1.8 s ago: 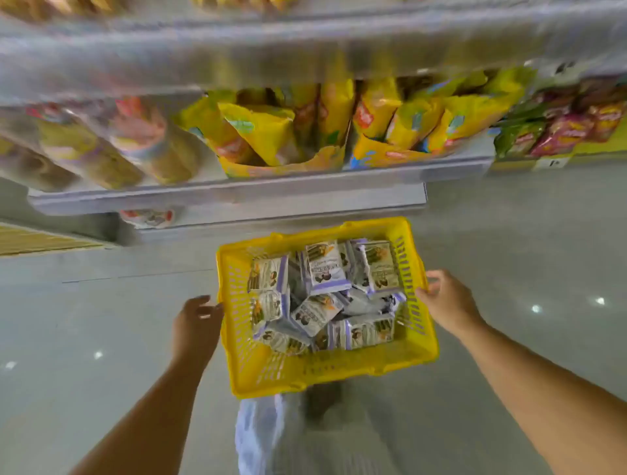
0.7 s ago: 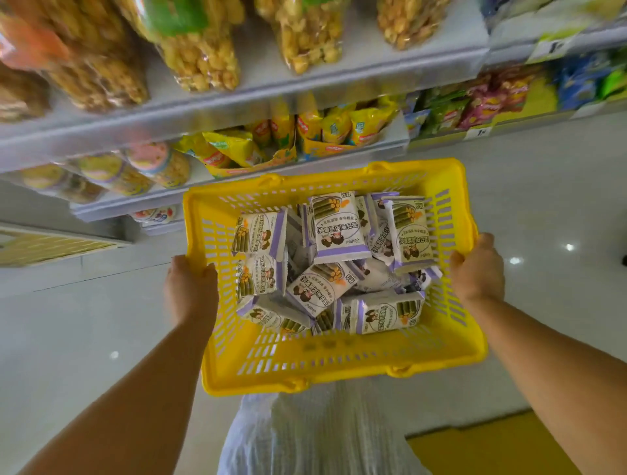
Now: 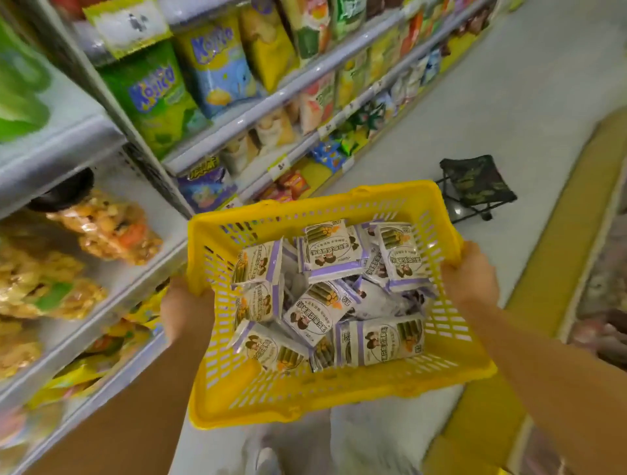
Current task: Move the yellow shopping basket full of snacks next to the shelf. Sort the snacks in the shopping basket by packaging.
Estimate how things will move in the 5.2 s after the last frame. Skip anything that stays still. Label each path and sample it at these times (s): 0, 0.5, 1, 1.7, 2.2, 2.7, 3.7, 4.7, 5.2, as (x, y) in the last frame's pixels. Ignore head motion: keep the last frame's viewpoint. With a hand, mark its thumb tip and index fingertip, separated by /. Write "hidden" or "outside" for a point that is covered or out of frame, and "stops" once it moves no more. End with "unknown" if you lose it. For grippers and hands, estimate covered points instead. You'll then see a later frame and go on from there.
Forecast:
yellow shopping basket: (333, 304) (485, 172) (552, 106) (622, 66) outside outside (562, 118) (548, 144) (548, 144)
white and purple snack packet: (392, 339) (392, 339) (392, 339) (392, 339) (392, 339) (392, 339) (392, 339) (392, 339) (552, 156)
left hand: (202, 290)/(190, 291) (377, 128)/(365, 127) (481, 49)/(476, 49) (553, 23)/(538, 25) (580, 10)/(569, 11) (616, 19)/(603, 18) (532, 91)/(526, 90) (551, 135)/(551, 136) (529, 149)/(533, 149)
right hand: (453, 263)/(461, 260) (612, 178)/(625, 179) outside outside outside outside (604, 143)/(609, 148) (562, 143)/(569, 144) (539, 165)/(551, 160)

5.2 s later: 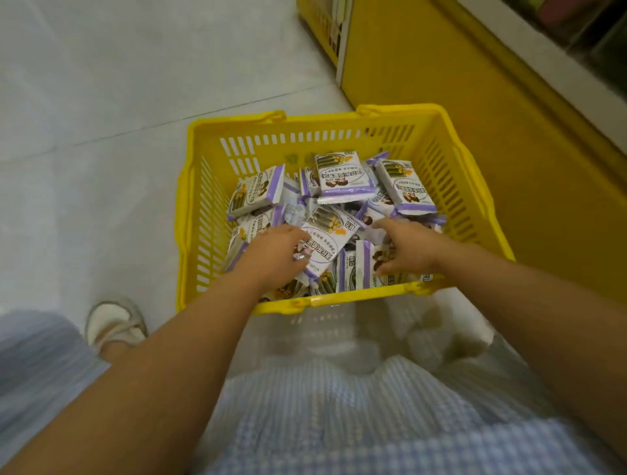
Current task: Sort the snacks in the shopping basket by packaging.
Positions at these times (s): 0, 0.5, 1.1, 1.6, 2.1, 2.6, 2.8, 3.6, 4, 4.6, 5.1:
white and purple snack packet: (397, 266) (384, 234) (378, 171) (337, 164) (326, 158) (328, 152) stops
white and purple snack packet: (284, 286) (275, 278) (273, 182) (250, 157) stops
white and purple snack packet: (323, 240) (323, 240) (323, 240) (323, 240) (323, 240) (323, 240) (316, 254) (282, 161) (266, 188) (259, 187) (259, 187)
white and purple snack packet: (390, 283) (390, 283) (390, 283) (390, 283) (379, 271) (367, 258) (367, 255) (416, 141) (390, 171) (395, 166) (395, 166)
pair of white and purple snack packets: hidden hidden (367, 263) (367, 263) (367, 263) (367, 263) (367, 263) (367, 263) (367, 263) (353, 269) (349, 271)
white and purple snack packet: hidden hidden (274, 249) (274, 249) (274, 249) (274, 249) (274, 249) (274, 249) (274, 249) (277, 261) (275, 263)
left hand: (308, 252)/(309, 232) (277, 278)/(289, 260) (273, 159)/(270, 165) (313, 163)/(313, 149) (297, 192)/(313, 161) (314, 219)/(305, 216) (315, 263)/(304, 240) (272, 151)/(277, 145) (254, 156)/(255, 141) (281, 267)/(300, 238) (285, 257)/(297, 244)
right hand: (373, 273)/(370, 220) (380, 221)/(383, 216) (389, 141)/(387, 151) (359, 160)/(357, 173) (330, 241)/(342, 227) (345, 244)/(337, 215) (368, 236)/(352, 217) (427, 120)/(440, 105) (397, 179)/(407, 154) (367, 271)/(345, 246) (355, 274)/(345, 263)

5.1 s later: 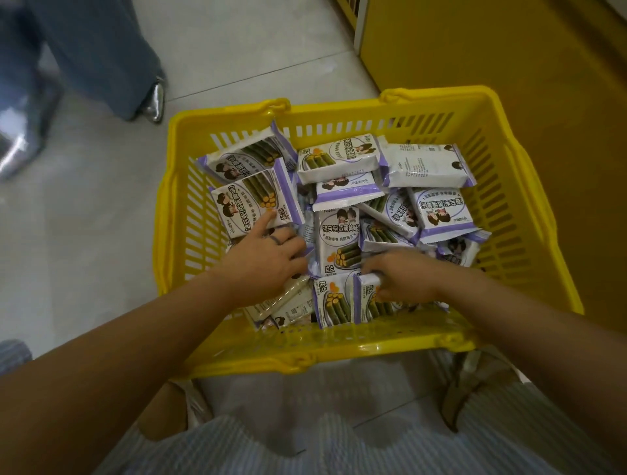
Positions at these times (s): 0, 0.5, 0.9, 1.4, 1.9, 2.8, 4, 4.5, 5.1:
pair of white and purple snack packets: (364, 297) (364, 299) (362, 293) (368, 285) (394, 254) (390, 142) (332, 169) stops
white and purple snack packet: (277, 296) (281, 301) (284, 296) (302, 267) (257, 174) (274, 195) (261, 226) stops
white and purple snack packet: hidden hidden hidden hidden hidden hidden (282, 145) (268, 167) (277, 168)
white and purple snack packet: (339, 240) (339, 240) (339, 240) (339, 240) (339, 240) (339, 240) (343, 277) (322, 280) (426, 255)
left hand: (290, 277)/(304, 259) (293, 280)/(306, 269) (279, 273)/(296, 263) (310, 262)/(301, 235) (238, 162)/(223, 146) (294, 268)/(296, 232) (254, 126)/(244, 111) (257, 171)/(242, 120) (263, 185)/(265, 168)
right hand: (372, 295)/(360, 281) (379, 302)/(356, 270) (378, 305)/(363, 273) (372, 296)/(367, 264) (384, 255)/(388, 232) (394, 165)/(414, 117) (353, 297)/(356, 277) (331, 287)/(329, 283) (420, 231)/(415, 233)

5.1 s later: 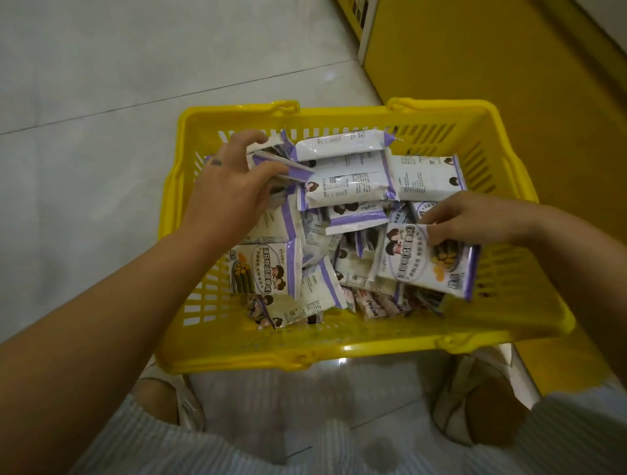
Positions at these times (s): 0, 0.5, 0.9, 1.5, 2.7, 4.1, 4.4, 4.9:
white and purple snack packet: (265, 268) (265, 268) (265, 268) (265, 268) (269, 287) (270, 280) (269, 299) (284, 251)
white and purple snack packet: (282, 168) (283, 170) (285, 170) (266, 155) (255, 158) stops
white and purple snack packet: (427, 259) (430, 181) (426, 186) (431, 169) (426, 172) stops
small pink snack packet with black stripe: (370, 305) (370, 305) (370, 305) (370, 305) (364, 300) (382, 274) (357, 293) (354, 287)
left hand: (269, 184)/(271, 168) (268, 195)/(274, 169) (277, 189)/(276, 168) (273, 221)/(284, 187) (271, 261)/(275, 258) (282, 239)/(277, 237) (269, 296)/(278, 264) (278, 242)/(277, 233)
right hand: (420, 236)/(415, 238) (443, 169)/(434, 151) (410, 215)/(417, 180) (433, 182)/(421, 159) (382, 312)/(350, 306) (391, 284)/(392, 279) (362, 296)/(347, 273) (361, 284)/(342, 264)

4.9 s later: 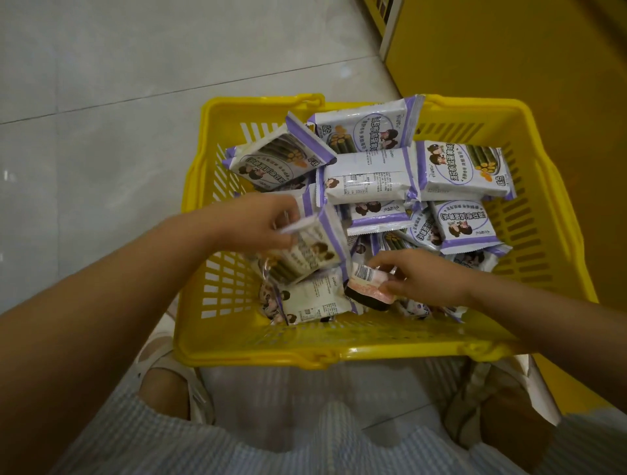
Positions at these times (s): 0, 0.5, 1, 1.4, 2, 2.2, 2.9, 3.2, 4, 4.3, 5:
white and purple snack packet: (306, 248) (287, 207) (287, 204) (294, 190) (299, 163) (298, 163) (297, 156) (293, 160) (280, 208) stops
small pink snack packet with black stripe: (371, 287) (269, 311) stops
white and purple snack packet: (315, 298) (315, 298) (314, 299) (395, 257) (497, 128) (468, 149) (481, 148) stops
white and purple snack packet: (478, 261) (478, 261) (478, 261) (478, 261) (478, 261) (478, 261) (478, 261) (478, 261) (452, 292) stops
left hand: (297, 238)/(297, 229) (280, 194)/(287, 173) (280, 192)/(287, 171) (278, 181)/(287, 158) (274, 161)/(277, 139) (271, 164)/(276, 140) (274, 149)/(277, 133) (255, 168)/(261, 117) (322, 263)/(342, 233) (302, 251)/(328, 230) (312, 244)/(325, 222)
right hand: (378, 285)/(359, 264) (333, 291)/(321, 259) (333, 303)/(328, 279) (410, 241)/(398, 228) (525, 141)/(525, 111) (484, 170)/(486, 145) (408, 198)/(415, 158) (378, 201)/(365, 173) (435, 282)/(425, 264) (447, 282)/(439, 271) (465, 288)/(457, 287)

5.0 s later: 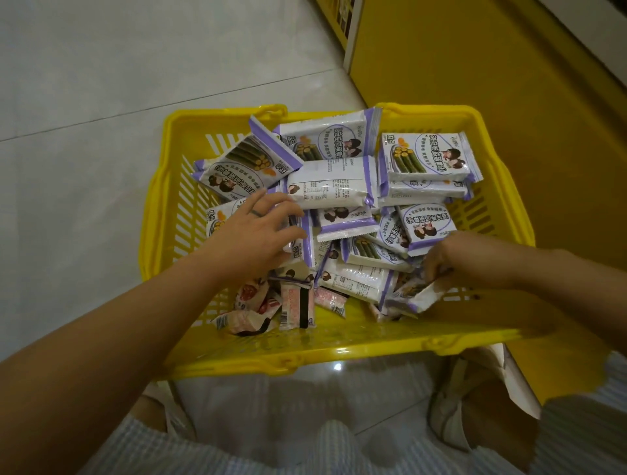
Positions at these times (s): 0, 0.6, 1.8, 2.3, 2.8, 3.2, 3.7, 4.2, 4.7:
white and purple snack packet: (419, 289) (426, 149) (428, 144) stops
small pink snack packet: (387, 310) (387, 310) (386, 308) (382, 311) (373, 307) (387, 309) (401, 301) stops
left hand: (284, 254)/(295, 232) (287, 240)/(295, 213) (286, 270)/(300, 244) (283, 267)/(299, 244) (279, 248)/(291, 232) (287, 254)/(301, 240) (317, 275)/(347, 264) (299, 269)/(321, 259) (290, 265)/(309, 256)
right hand: (435, 286)/(428, 286) (430, 150)/(437, 145) (396, 316)/(376, 311) (392, 315)/(371, 304) (377, 306)/(361, 295) (362, 304)/(351, 301) (415, 306)/(399, 287) (410, 312)/(386, 267) (395, 319)/(391, 268)

